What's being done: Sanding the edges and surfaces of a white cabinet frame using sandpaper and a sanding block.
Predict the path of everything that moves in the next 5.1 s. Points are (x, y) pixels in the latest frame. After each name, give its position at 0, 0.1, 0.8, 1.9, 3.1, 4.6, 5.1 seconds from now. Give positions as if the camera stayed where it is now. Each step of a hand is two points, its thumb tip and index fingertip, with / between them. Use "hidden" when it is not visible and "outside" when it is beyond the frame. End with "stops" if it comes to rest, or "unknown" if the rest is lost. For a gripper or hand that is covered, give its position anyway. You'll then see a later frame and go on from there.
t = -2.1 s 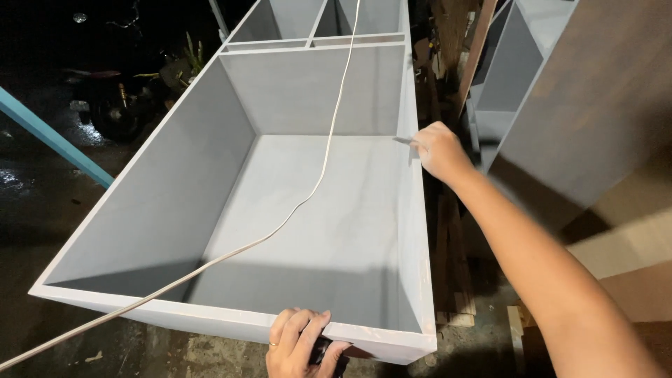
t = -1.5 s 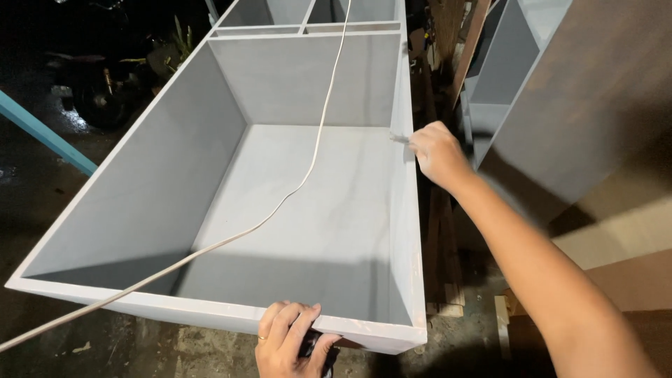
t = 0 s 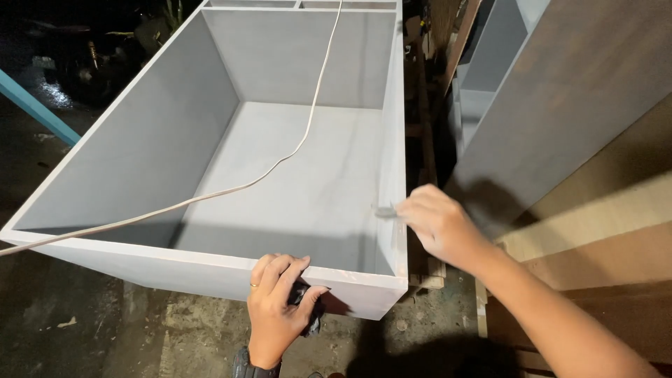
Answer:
grey sandpaper piece: (390, 211) (390, 206) (389, 212) (381, 284) (283, 264) (239, 255) (256, 258)
crumpled dark grey rag: (308, 305) (308, 306) (308, 307) (286, 322) (174, 326) (133, 320) (48, 318)
left hand: (323, 284)/(305, 262) (325, 286)/(307, 263) (325, 287)/(307, 263) (305, 300)/(295, 264) (193, 296)/(181, 246) (147, 286)/(123, 241) (62, 286)/(39, 237)
right hand: (404, 215)/(384, 214) (409, 203)/(392, 206) (407, 215)/(397, 217) (400, 290)/(389, 287) (304, 279)/(288, 270) (256, 263)/(245, 264) (272, 273)/(251, 258)

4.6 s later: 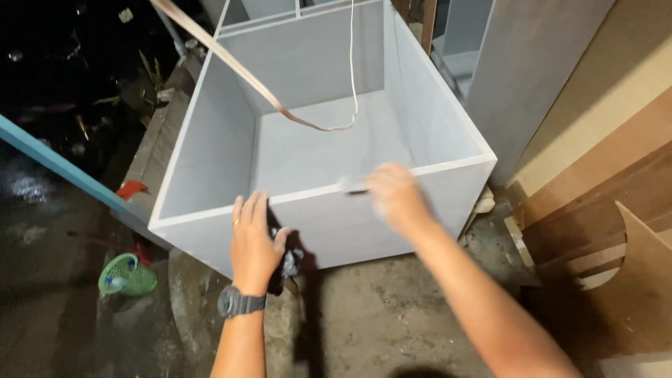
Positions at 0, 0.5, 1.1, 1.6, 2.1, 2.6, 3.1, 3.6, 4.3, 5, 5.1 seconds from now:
grey sandpaper piece: (358, 185) (377, 179) (209, 216) (173, 221) (288, 202) (158, 223) (276, 204) (170, 220) (172, 222) (195, 214) (168, 216)
crumpled dark grey rag: (287, 262) (213, 283) (199, 303) (193, 335) (207, 348) (214, 369) (235, 358) (245, 362) stops
left hand: (286, 235)/(264, 197) (213, 257)/(192, 215) (194, 266)/(146, 232) (190, 304)/(151, 272) (208, 313)/(178, 283) (213, 334)/(182, 305) (240, 329)/(220, 293) (246, 338)/(224, 301) stops
right hand: (373, 187)/(366, 190) (393, 186)/(374, 178) (219, 217)/(217, 220) (188, 225)/(182, 224) (310, 206)/(289, 201) (178, 218)/(164, 220) (301, 206)/(275, 201) (201, 215)/(174, 215) (207, 220)/(174, 217) (232, 218)/(195, 208) (200, 211)/(172, 210)

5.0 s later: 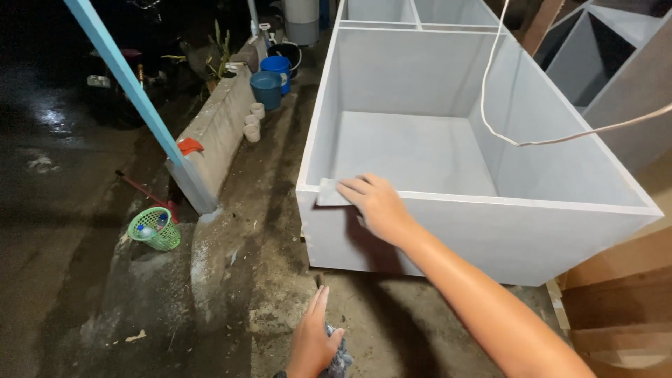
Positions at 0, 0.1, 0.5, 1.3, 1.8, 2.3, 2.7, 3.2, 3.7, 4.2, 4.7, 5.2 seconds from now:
grey sandpaper piece: (335, 192) (307, 187) (380, 196) (369, 194) (285, 189) (291, 183) (396, 202) (599, 207) (388, 192) (545, 207) (431, 196) (478, 202)
crumpled dark grey rag: (338, 355) (338, 356) (344, 352) (343, 355) (327, 372) (324, 368) (372, 306) (397, 259) (367, 274) (394, 270) (379, 276) (391, 277)
left hand: (343, 329)/(325, 287) (342, 330)/(323, 287) (353, 325)/(338, 281) (350, 328)/(333, 283) (332, 340)/(310, 298) (328, 337)/(304, 296) (376, 287)/(368, 251) (395, 236)/(389, 198) (364, 238)/(354, 194) (397, 233)/(391, 191) (377, 241)/(366, 197) (389, 240)/(380, 195)
right hand: (368, 206)/(339, 186) (339, 191)/(312, 182) (416, 214)/(385, 192) (405, 209)/(375, 190) (314, 193)/(288, 180) (326, 190)/(300, 178) (437, 217)/(404, 198) (622, 228)/(606, 209) (405, 205)/(391, 192) (575, 229)/(549, 204) (448, 215)/(432, 190) (510, 226)/(484, 200)

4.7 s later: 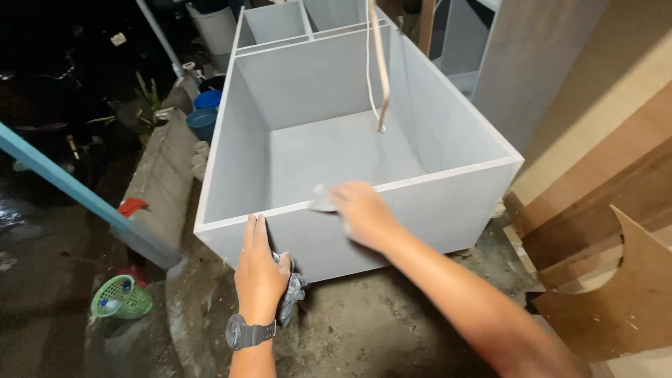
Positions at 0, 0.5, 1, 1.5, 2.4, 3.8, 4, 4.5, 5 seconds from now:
grey sandpaper piece: (327, 200) (372, 192) (385, 185) (301, 211) (375, 189) (375, 191) (461, 175) (584, 188) (591, 209)
crumpled dark grey rag: (292, 290) (302, 288) (316, 278) (303, 286) (395, 261) (369, 293) (413, 273) (465, 248) (476, 243)
left hand: (283, 257)/(261, 219) (292, 254)/(272, 214) (308, 247)/(286, 208) (294, 251)/(267, 214) (386, 231)/(368, 189) (358, 263)/(336, 223) (402, 243)/(386, 197) (463, 223)/(453, 177) (470, 216)/(473, 171)
right hand: (347, 212)/(325, 193) (404, 206)/(376, 188) (401, 194)/(389, 185) (329, 216)/(309, 209) (391, 199)/(385, 199) (407, 200)/(381, 187) (489, 179)/(473, 174) (596, 191)/(583, 187) (601, 213)/(587, 204)

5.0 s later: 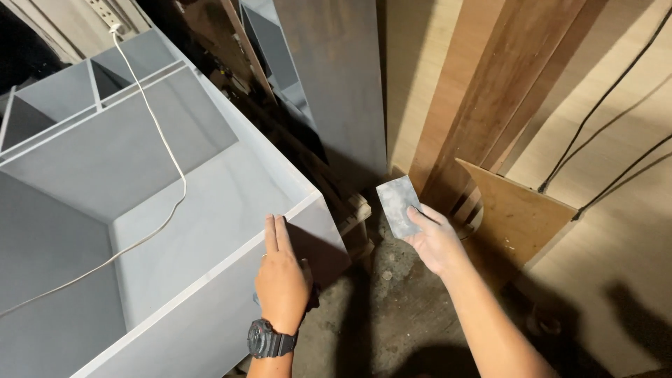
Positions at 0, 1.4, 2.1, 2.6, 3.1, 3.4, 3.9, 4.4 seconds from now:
grey sandpaper piece: (400, 207) (296, 163) (302, 172) (307, 172) (294, 157) (263, 132) (295, 159) (297, 153)
crumpled dark grey rag: (311, 294) (334, 252) (336, 240) (338, 228) (341, 225) (344, 230) (341, 253) (340, 266)
left hand: (298, 265)/(279, 220) (310, 241)/(278, 217) (314, 242)/(276, 220) (316, 238)/(278, 216) (319, 232)/(278, 216) (326, 234)/(279, 214) (318, 250)/(282, 213) (311, 255)/(280, 212)
right hand: (407, 209)/(397, 202) (321, 173)/(296, 172) (333, 183)/(297, 183) (331, 175)/(303, 181) (319, 158)/(288, 164) (276, 141)/(255, 137) (317, 170)/(292, 166) (306, 165)/(284, 163)

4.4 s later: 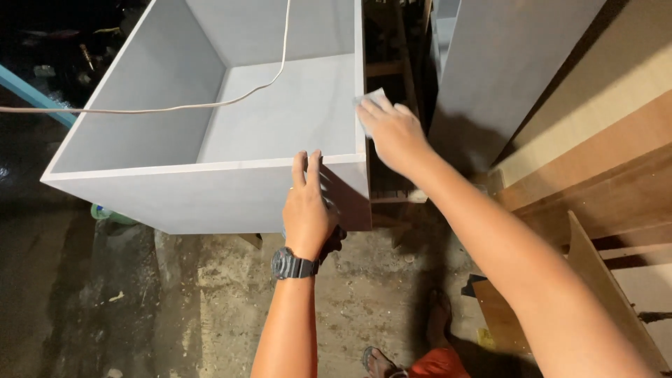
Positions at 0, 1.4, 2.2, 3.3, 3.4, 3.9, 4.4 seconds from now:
grey sandpaper piece: (373, 107) (317, 157) (320, 158) (406, 89) (410, 88) (430, 81) (426, 64)
crumpled dark grey rag: (334, 237) (293, 238) (344, 232) (321, 151) (331, 148) (333, 123) (331, 66)
left hand: (318, 209)/(315, 156) (319, 217)/(304, 164) (326, 215)/(290, 169) (349, 138)/(338, 148) (360, 135)/(348, 141) (355, 90)/(349, 89) (355, 42)/(347, 35)
right hand: (373, 125)/(355, 110) (340, 157)/(336, 162) (352, 152)/(313, 160) (427, 88)/(406, 81) (431, 85)/(412, 78) (444, 81)/(432, 75) (437, 68)/(429, 62)

